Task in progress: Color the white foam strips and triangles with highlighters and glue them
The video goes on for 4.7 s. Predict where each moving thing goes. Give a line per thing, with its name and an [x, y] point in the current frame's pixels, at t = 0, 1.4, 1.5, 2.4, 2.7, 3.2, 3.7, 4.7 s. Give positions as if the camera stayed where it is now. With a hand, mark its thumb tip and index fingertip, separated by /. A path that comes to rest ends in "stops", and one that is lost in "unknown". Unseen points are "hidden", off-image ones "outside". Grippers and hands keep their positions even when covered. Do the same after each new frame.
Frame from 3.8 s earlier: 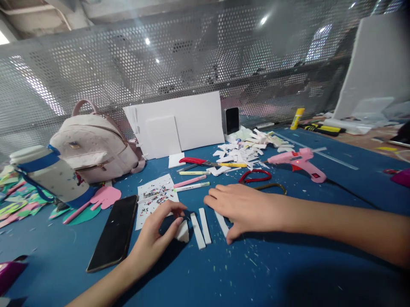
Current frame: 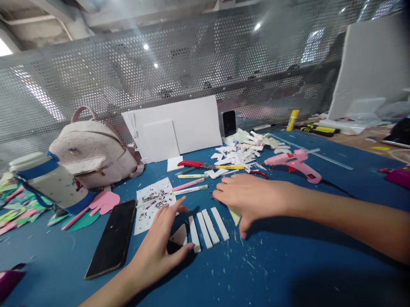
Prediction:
notched white foam triangle: [235, 216] [228, 221] [227, 220] [225, 219] [229, 220] stops
right hand: [240, 238]/[222, 203] [228, 239]/[218, 205] [225, 238]/[216, 206] [232, 233]/[216, 207] [237, 236]/[220, 208] [223, 244]/[215, 209] [215, 249]/[204, 214] [211, 246]/[203, 212]

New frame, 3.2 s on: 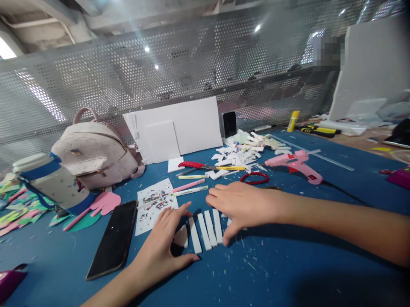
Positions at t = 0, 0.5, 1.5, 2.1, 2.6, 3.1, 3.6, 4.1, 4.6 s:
notched white foam triangle: [229, 223] [229, 223] [229, 223] [229, 223] [229, 223] [229, 223] [232, 213] [234, 221] [232, 225]
right hand: [223, 245]/[216, 210] [216, 250]/[205, 215] [211, 247]/[204, 213] [213, 250]/[205, 214] [221, 241]/[209, 209] [243, 232]/[222, 209] [243, 216]/[221, 215] [239, 214]/[230, 221] [239, 236]/[218, 211]

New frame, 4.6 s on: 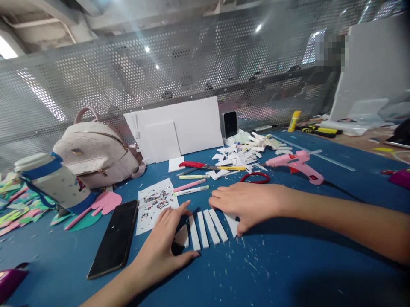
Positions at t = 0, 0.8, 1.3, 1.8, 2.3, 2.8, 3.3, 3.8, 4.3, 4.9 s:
left hand: [194, 247]/[190, 203] [194, 248]/[191, 204] [197, 248]/[192, 204] [185, 240]/[184, 198] [184, 237]/[185, 199] [182, 229]/[177, 191] [174, 170]/[171, 166] [181, 169]/[178, 165] [171, 150]/[169, 148] [162, 146]/[161, 145]
right hand: [240, 236]/[219, 210] [225, 240]/[212, 212] [213, 251]/[204, 214] [208, 252]/[198, 217] [214, 245]/[203, 211] [210, 232]/[201, 204] [217, 165]/[211, 161] [218, 162]/[212, 158] [171, 143]/[170, 139] [166, 150]/[165, 150]

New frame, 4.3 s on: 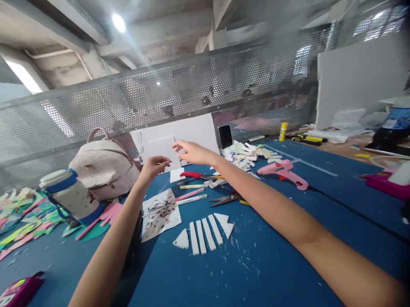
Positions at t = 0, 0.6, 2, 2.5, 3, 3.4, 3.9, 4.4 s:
scissors with red and yellow handles: [235, 198] [235, 198] [235, 198] [235, 198] [235, 198] [235, 198] [238, 196] [239, 179]
left hand: [172, 163]/[171, 161] [164, 160]/[164, 159] [155, 152]/[155, 151] [157, 153]/[157, 152] [161, 156]/[160, 155] [171, 170]/[172, 170] [160, 166]/[160, 166] [154, 161]/[153, 162]
right hand: [172, 157]/[171, 154] [168, 163]/[167, 163] unknown

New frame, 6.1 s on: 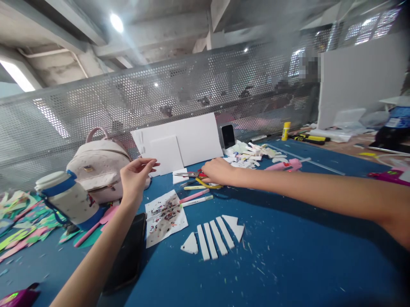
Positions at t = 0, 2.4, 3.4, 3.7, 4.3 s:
scissors with red and yellow handles: [204, 178] [250, 202] stops
left hand: [155, 160]/[154, 160] [186, 190]/[185, 191] [188, 193]/[187, 195] stops
right hand: [204, 181]/[205, 173] [157, 219]/[140, 243] unknown

